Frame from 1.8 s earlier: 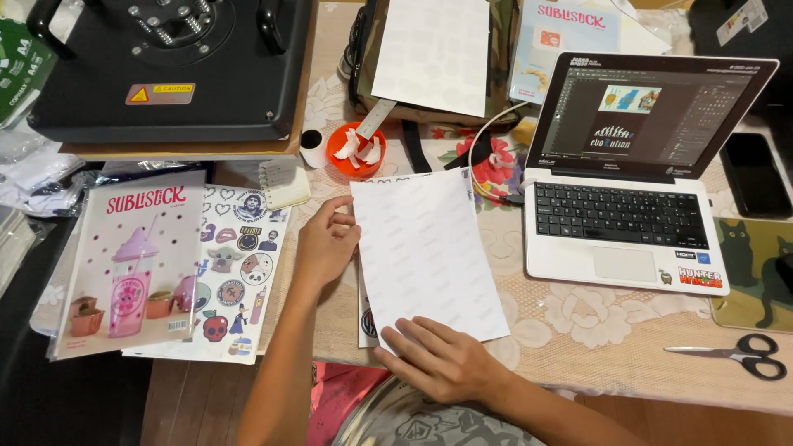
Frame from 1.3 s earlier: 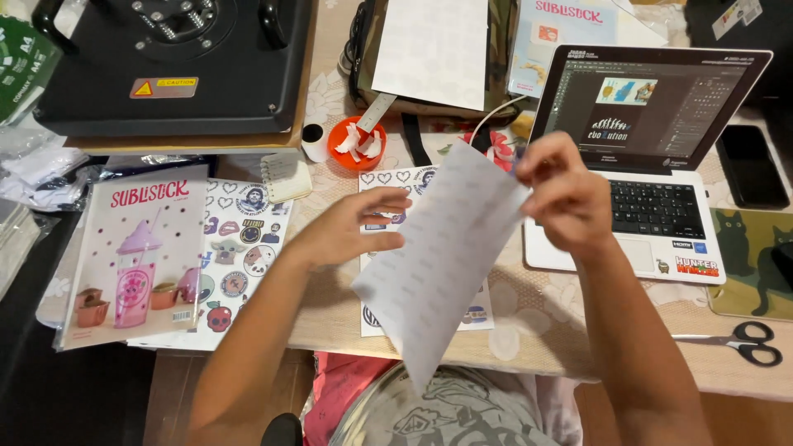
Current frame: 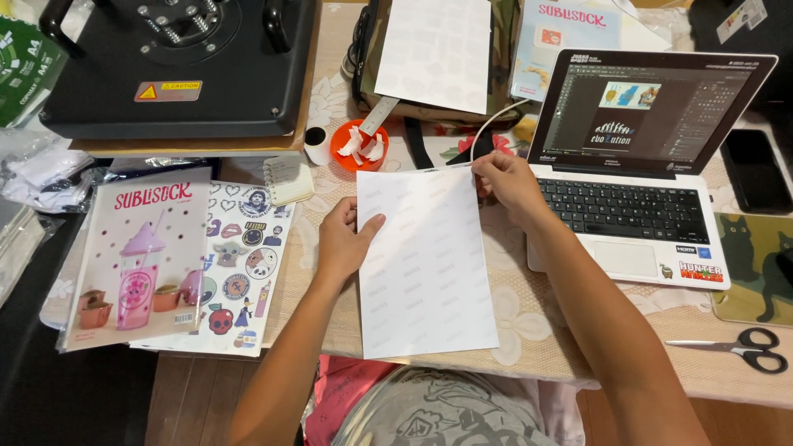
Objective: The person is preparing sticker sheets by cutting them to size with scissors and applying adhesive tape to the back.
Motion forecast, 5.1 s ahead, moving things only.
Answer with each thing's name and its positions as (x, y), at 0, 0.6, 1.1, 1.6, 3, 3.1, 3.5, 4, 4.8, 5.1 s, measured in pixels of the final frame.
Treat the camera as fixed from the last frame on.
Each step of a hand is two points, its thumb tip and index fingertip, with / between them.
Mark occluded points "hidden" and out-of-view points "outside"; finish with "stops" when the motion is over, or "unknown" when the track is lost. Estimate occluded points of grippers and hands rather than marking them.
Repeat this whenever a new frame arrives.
white watermarked paper sheet: (425, 263) (426, 261) (427, 256) (446, 224) (458, 190) (455, 184) (441, 181) (400, 186) (407, 199) (402, 204)
printed sticker sheet: hidden hidden hidden hidden hidden hidden (535, 92) (484, 176) (485, 178) (478, 189)
left hand: (383, 217)/(372, 205) (381, 216)/(368, 203) (383, 212)/(366, 200) (385, 188)/(381, 177) (383, 203)/(381, 210) (381, 195)/(381, 204) (372, 191)/(376, 204) (367, 192)/(373, 204) (369, 199)/(372, 183) (369, 201)/(373, 185)
right hand: (477, 168)/(471, 167) (482, 196)/(487, 192) (473, 198)/(477, 186) (526, 167)/(516, 162) (547, 201)/(564, 173) (531, 203)/(584, 167) (492, 205)/(542, 167) (455, 260)/(461, 231) (457, 283)/(488, 259) (466, 306)/(487, 269)

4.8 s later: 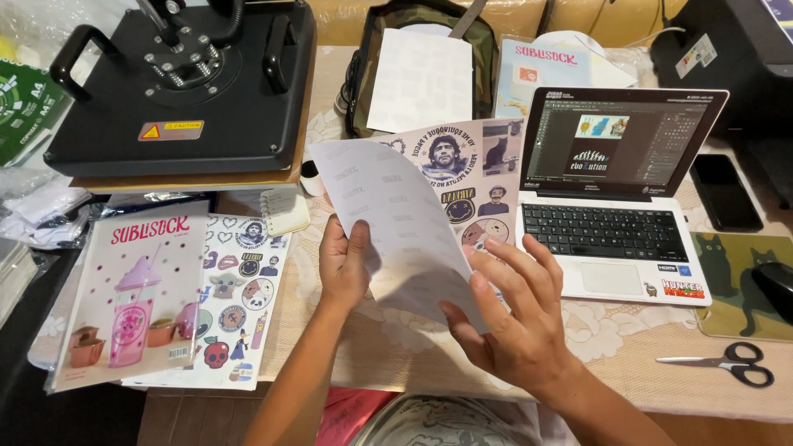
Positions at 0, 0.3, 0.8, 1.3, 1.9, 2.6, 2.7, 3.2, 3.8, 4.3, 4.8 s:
white watermarked paper sheet: (396, 225) (394, 229) (405, 237) (422, 237) (407, 251) (407, 250) (407, 250) (412, 251) (428, 238) (448, 245) (449, 255)
printed sticker sheet: (468, 204) (462, 216) (473, 223) (504, 234) (484, 267) (483, 273) (483, 273) (489, 274) (499, 250) (432, 227) (381, 210)
left hand: (361, 227)/(363, 211) (360, 228)/(364, 213) (363, 223)/(365, 198) (366, 222)/(372, 197) (376, 229)/(382, 201) (379, 236)/(386, 208) (379, 236)/(386, 209) (378, 236)/(386, 208) (367, 215)/(378, 208) (386, 222)/(394, 225) (383, 230)/(401, 232)
right hand: (446, 305)/(473, 280) (455, 326)/(473, 290) (512, 306)/(507, 296) (508, 259)/(532, 202) (528, 269)/(542, 210) (531, 276)/(554, 214) (531, 276)/(553, 215) (528, 274)/(551, 213) (512, 246)/(533, 190) (524, 237)/(523, 213) (504, 245)/(515, 220)

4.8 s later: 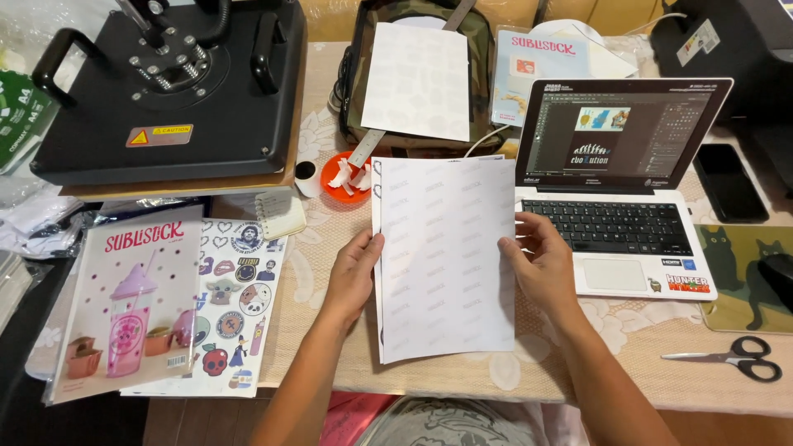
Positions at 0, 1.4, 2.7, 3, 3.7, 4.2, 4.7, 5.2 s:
white watermarked paper sheet: (445, 258) (397, 399) stops
printed sticker sheet: (377, 211) (390, 303) (395, 243) (398, 245) (417, 260) (428, 264) (435, 264) (443, 265)
black-handled scissors: (730, 358) (730, 358) (751, 380) (752, 346) (630, 284) (634, 283) (644, 285) (641, 282)
left hand: (379, 231)/(397, 233) (336, 276)/(350, 283) (330, 216)/(345, 215) (328, 218)/(345, 216) (333, 227)/(354, 230) (342, 226)/(363, 224) (348, 225)/(359, 245) (355, 225)/(377, 224)
right hand: (503, 243)/(514, 217) (617, 315)/(611, 284) (780, 393)/(758, 356) (758, 395)/(764, 333) (618, 327)/(590, 289) (620, 314)/(592, 279) (626, 315)/(596, 285) (627, 313)/(599, 283)

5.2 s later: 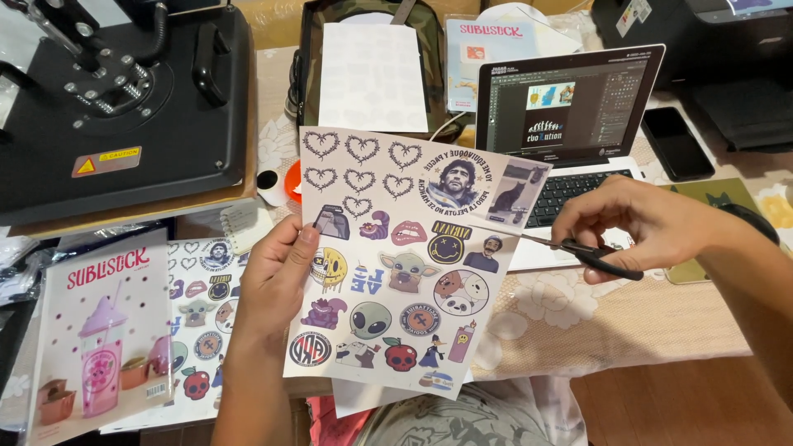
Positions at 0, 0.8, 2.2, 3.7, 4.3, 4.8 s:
printed sticker sheet: (406, 258) (408, 258) (406, 260) (411, 266) (423, 271) (442, 263)
black-handled scissors: (565, 247) (563, 246) (562, 248) (556, 252) (549, 260) hidden
left hand: (312, 229)/(336, 226) (314, 230)/(338, 213) (313, 230)/(333, 238) (319, 234)/(342, 210) (333, 238)/(355, 223) (327, 256)/(346, 265)
right hand: (585, 280)/(558, 254) (586, 279)/(558, 254) (586, 273)/(556, 250) (575, 283)/(551, 253) (545, 285)/(550, 267) (505, 266)/(499, 228)

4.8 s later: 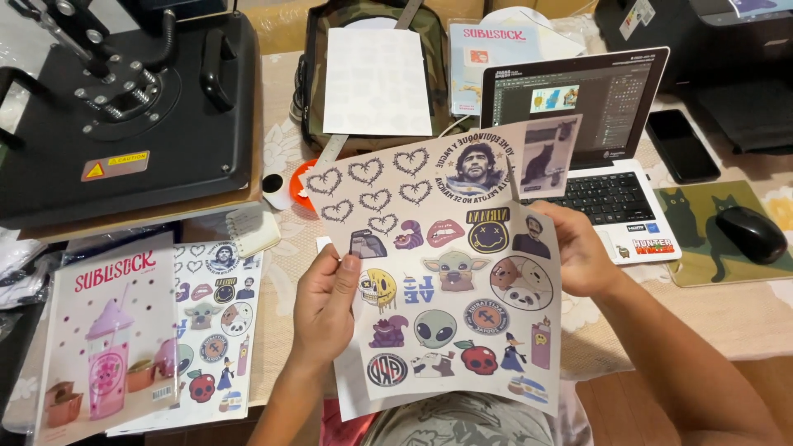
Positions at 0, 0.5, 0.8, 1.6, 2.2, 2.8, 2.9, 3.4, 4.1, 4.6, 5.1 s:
printed sticker sheet: (446, 266) (450, 268) (450, 269) (450, 262) (448, 270) (446, 272) (446, 272) (440, 272) (317, 258) (306, 276) (368, 319)
black-handled scissors: hidden hidden hidden hidden hidden (517, 161) (516, 161) (507, 160) (531, 203) (430, 186) (400, 185)
left hand: (332, 259)/(350, 269) (360, 268)/(368, 288) (363, 264)/(380, 249) (347, 251)/(370, 257) (349, 253)/(369, 261) (352, 251)/(373, 261) (348, 256)/(368, 266) (343, 258)/(365, 265) (250, 274)/(261, 275) (248, 280)/(258, 282) (310, 302)/(317, 300)
right hand: (509, 269)/(504, 232) (504, 260)/(512, 260) (494, 264)/(502, 266) (503, 256)/(510, 268) (510, 240)/(516, 258) (507, 241)/(507, 239) (508, 241)/(509, 239) (499, 242)/(501, 242) (506, 233)/(509, 205) (437, 208)/(429, 173) (426, 201)/(402, 168)

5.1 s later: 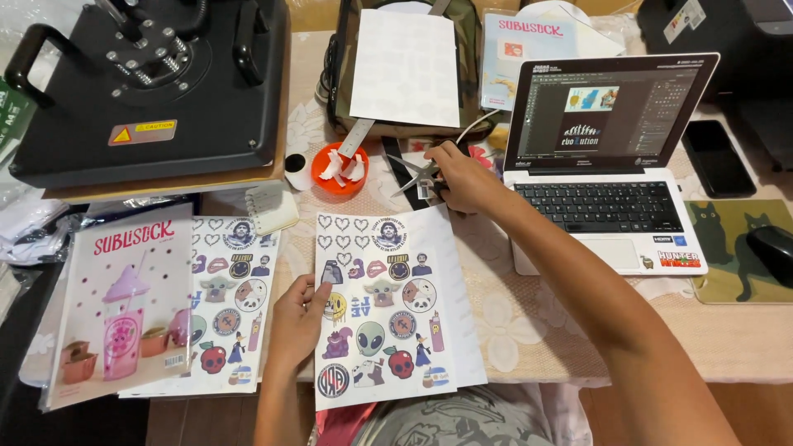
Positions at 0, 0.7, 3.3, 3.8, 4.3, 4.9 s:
black-handled scissors: (424, 175) (431, 177) (504, 282) (502, 282) (510, 287) (495, 277)
small cat picture cutout: (428, 187) (411, 207) (322, 146) stops
left hand: (327, 285)/(333, 284) (399, 259)/(386, 243) (539, 212)/(520, 218) unknown
right hand: (449, 194)/(428, 158) (425, 210)/(438, 162) (492, 300)/(494, 275) (492, 302)/(492, 277) (507, 305)/(506, 290) (493, 296)/(499, 276)

